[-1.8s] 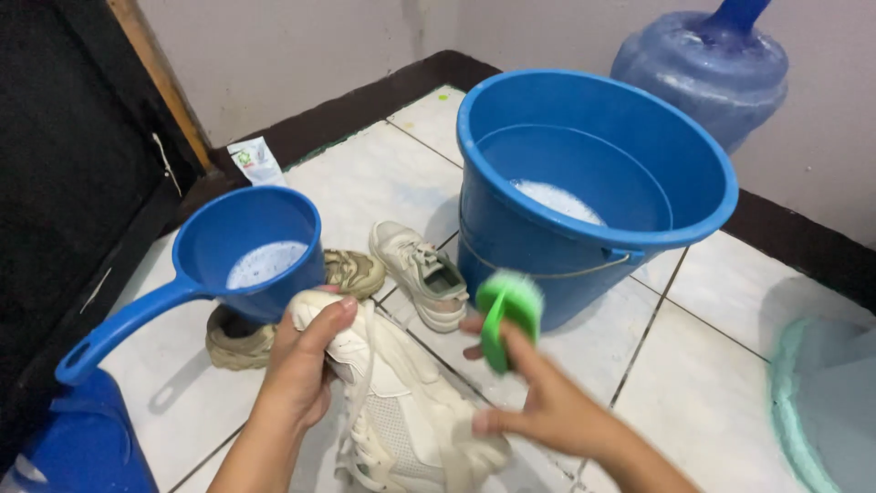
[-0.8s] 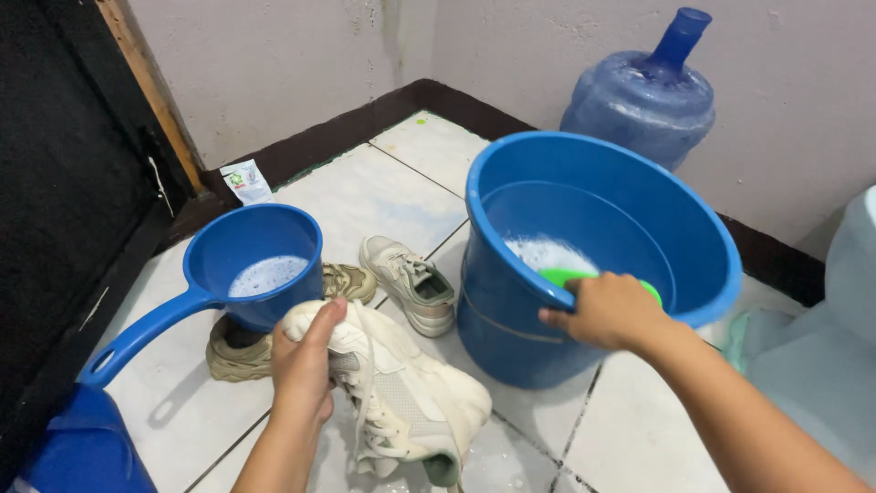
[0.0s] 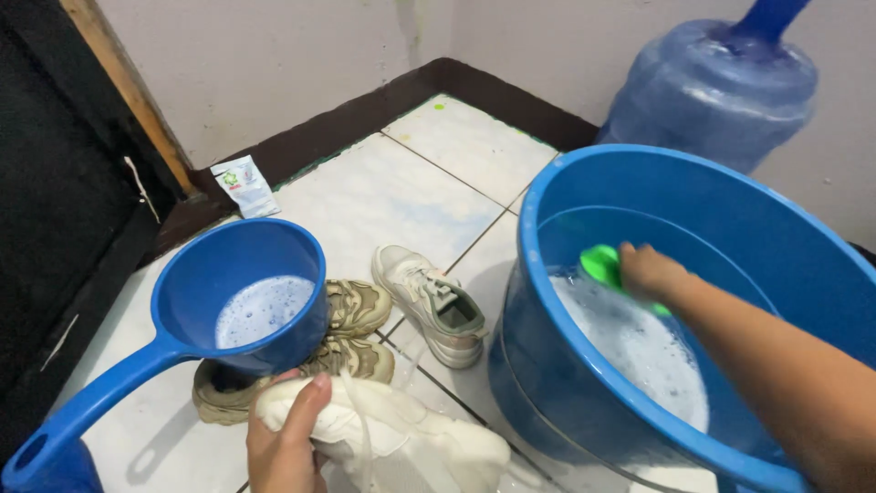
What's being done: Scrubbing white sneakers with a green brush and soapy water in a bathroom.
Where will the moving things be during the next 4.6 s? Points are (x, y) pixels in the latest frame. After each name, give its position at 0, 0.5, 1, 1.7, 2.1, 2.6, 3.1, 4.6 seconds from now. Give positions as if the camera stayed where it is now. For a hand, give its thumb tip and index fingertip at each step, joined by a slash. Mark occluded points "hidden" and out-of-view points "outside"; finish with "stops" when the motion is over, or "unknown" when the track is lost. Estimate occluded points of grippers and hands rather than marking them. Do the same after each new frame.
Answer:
white sneaker: (390, 438) (382, 480) outside outside outside outside outside outside
green scrub brush: (616, 277) (586, 287) (431, 463) (359, 458) outside (478, 454) (466, 446) outside
left hand: (321, 379)/(298, 368) (307, 414)/(292, 413) (327, 472)/(309, 461) (342, 480)/(333, 471) outside (386, 485)/(357, 485) (390, 484)/(360, 485) outside/(320, 486)
right hand: (622, 281)/(625, 270) (588, 281)/(570, 283) (419, 476)/(425, 434) outside/(380, 492) outside (447, 466)/(466, 448) (453, 487)/(470, 462) outside

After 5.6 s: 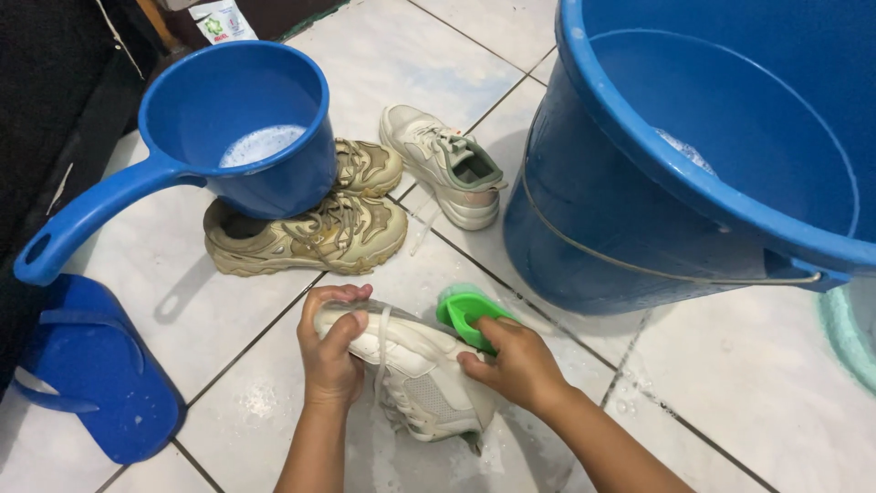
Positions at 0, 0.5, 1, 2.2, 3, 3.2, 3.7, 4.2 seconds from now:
white sneaker: (418, 373) (397, 374) (410, 367) (460, 360) (506, 297) (516, 288) (467, 320) (463, 387)
green scrub brush: (472, 318) (436, 358) (452, 382) (534, 298) (656, 139) (653, 181) (649, 46) (423, 292)
left hand: (359, 319)/(347, 298) (353, 322)/(341, 313) (367, 316)/(355, 315) (430, 302)/(387, 270) (486, 270)/(477, 206) (511, 244)/(493, 203) (415, 289)/(414, 236) (435, 360)/(410, 272)
right hand: (460, 361)/(477, 338) (405, 390)/(432, 352) (411, 408)/(436, 374) (522, 330)/(523, 288) (644, 128)/(640, 106) (640, 191)/(641, 180) (622, 46)/(612, 45) (416, 353)/(452, 308)

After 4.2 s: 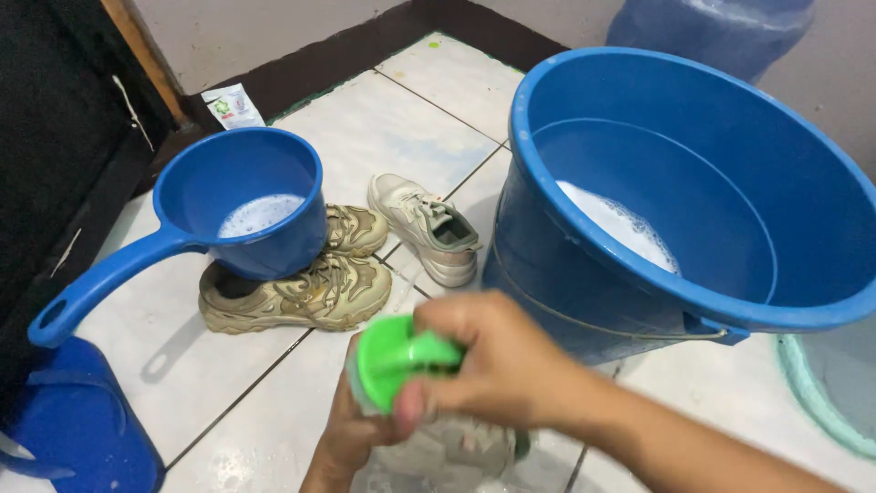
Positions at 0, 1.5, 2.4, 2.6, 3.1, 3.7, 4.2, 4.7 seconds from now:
white sneaker: (445, 449) outside (402, 456) (416, 492) (403, 441) (405, 418) (405, 411) (419, 404)
green scrub brush: (400, 362) (374, 405) (459, 410) (382, 402) (475, 446) (529, 385) (473, 401) (479, 434)
left hand: (418, 423)/(397, 337) (356, 456)/(392, 375) (340, 467)/(379, 372) (349, 466)/(389, 378) (352, 453)/(387, 365) (326, 428)/(361, 331) (347, 397)/(341, 357) (430, 467)/(421, 430)
right hand: (391, 417)/(426, 375) (388, 436)/(415, 409) (433, 420)/(451, 405) (403, 421)/(427, 405) (448, 456)/(465, 440) (510, 382)/(512, 362) (455, 440)/(467, 414) (451, 454)/(473, 445)

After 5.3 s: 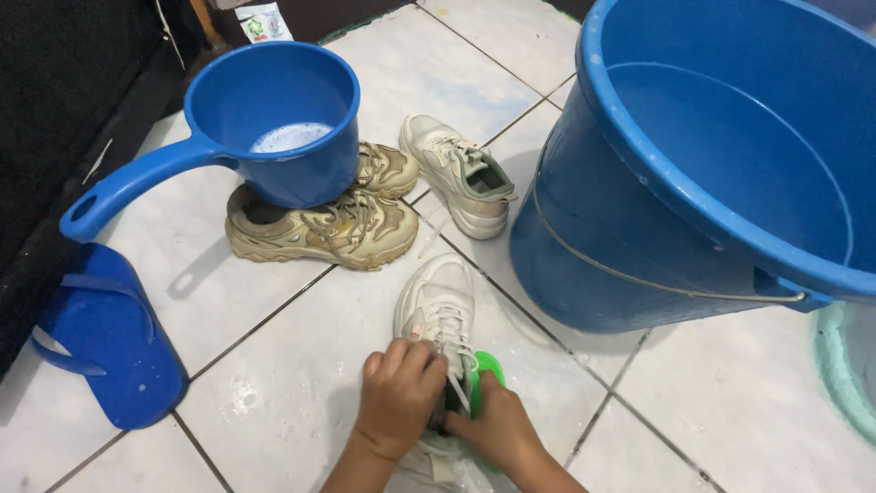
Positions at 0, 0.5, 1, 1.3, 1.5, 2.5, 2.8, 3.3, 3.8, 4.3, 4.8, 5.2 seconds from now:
white sneaker: (442, 342) (434, 345) (438, 334) (445, 347) (442, 360) (451, 372) (447, 369) (457, 348) (435, 352) (448, 341) (423, 322) (436, 346)
green scrub brush: (485, 383) (458, 321) (480, 322) (476, 358) (484, 339) (481, 340) (471, 350) (444, 374) (424, 417) (436, 377) (431, 391) (494, 354)
left hand: (435, 376)/(439, 363) (422, 372)/(419, 378) (439, 381)/(436, 374) (411, 343)/(435, 334) (400, 327)/(443, 325) (364, 351)/(453, 340) (361, 349)/(442, 332) (355, 344)/(453, 330) (349, 350)/(438, 345) (350, 358)/(444, 338) (337, 335)/(428, 319) (446, 368)/(453, 350)
right hand: (449, 419)/(480, 387) (436, 384)/(432, 336) (457, 349)/(473, 349) (456, 383)/(456, 367) (477, 372)/(467, 344) (453, 366)/(450, 366) (446, 352)/(450, 361) (423, 375)/(431, 373) (428, 383)/(438, 377) (446, 362)/(458, 365) (423, 385)/(429, 382) (484, 309)/(478, 327)

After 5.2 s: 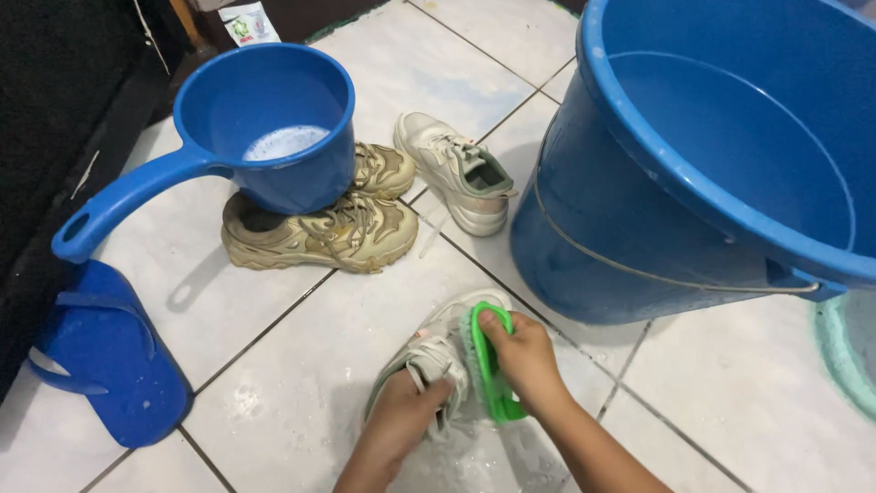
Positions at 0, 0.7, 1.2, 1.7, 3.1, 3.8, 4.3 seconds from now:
white sneaker: (435, 356) (433, 334) (445, 348) (451, 357) (425, 381) (436, 359) (436, 354)
green scrub brush: (494, 362) (456, 355) (455, 379) (424, 413) (478, 361) (438, 394) (426, 396)
left hand: (447, 378)/(453, 359) (408, 372)/(416, 356) (408, 374)/(419, 372) (415, 382)/(432, 382) (412, 382)/(425, 367) (365, 343)/(443, 346) (358, 361)/(436, 348)
right hand: (483, 316)/(478, 334) (433, 407)/(447, 389) (431, 436)/(448, 415) (435, 454)/(448, 432) (469, 365)/(486, 367) (438, 388)/(452, 385) (438, 383)/(447, 373)

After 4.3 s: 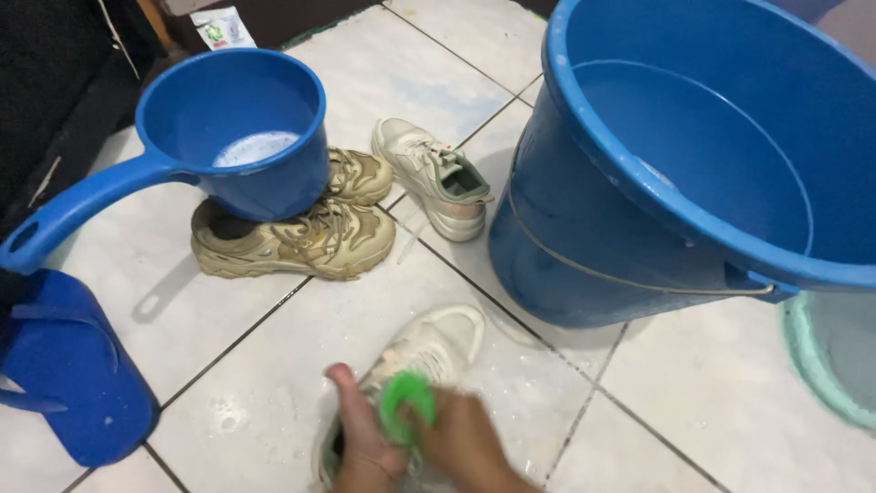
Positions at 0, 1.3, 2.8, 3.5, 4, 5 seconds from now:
white sneaker: (418, 363) (400, 244) (306, 278) (336, 323) (368, 315) hidden
green scrub brush: (407, 407) outside (694, 39) (417, 272) (390, 351) (495, 310)
left hand: (338, 373)/(418, 357) (374, 275)/(404, 231) (420, 308)/(382, 236) (403, 344)/(407, 324) (407, 364)/(420, 331) unknown
right hand: (419, 392)/(428, 383) (770, 7)/outside (693, 58)/(660, 26) (397, 342)/(408, 250) (441, 397)/(421, 319) (475, 328)/(519, 268)

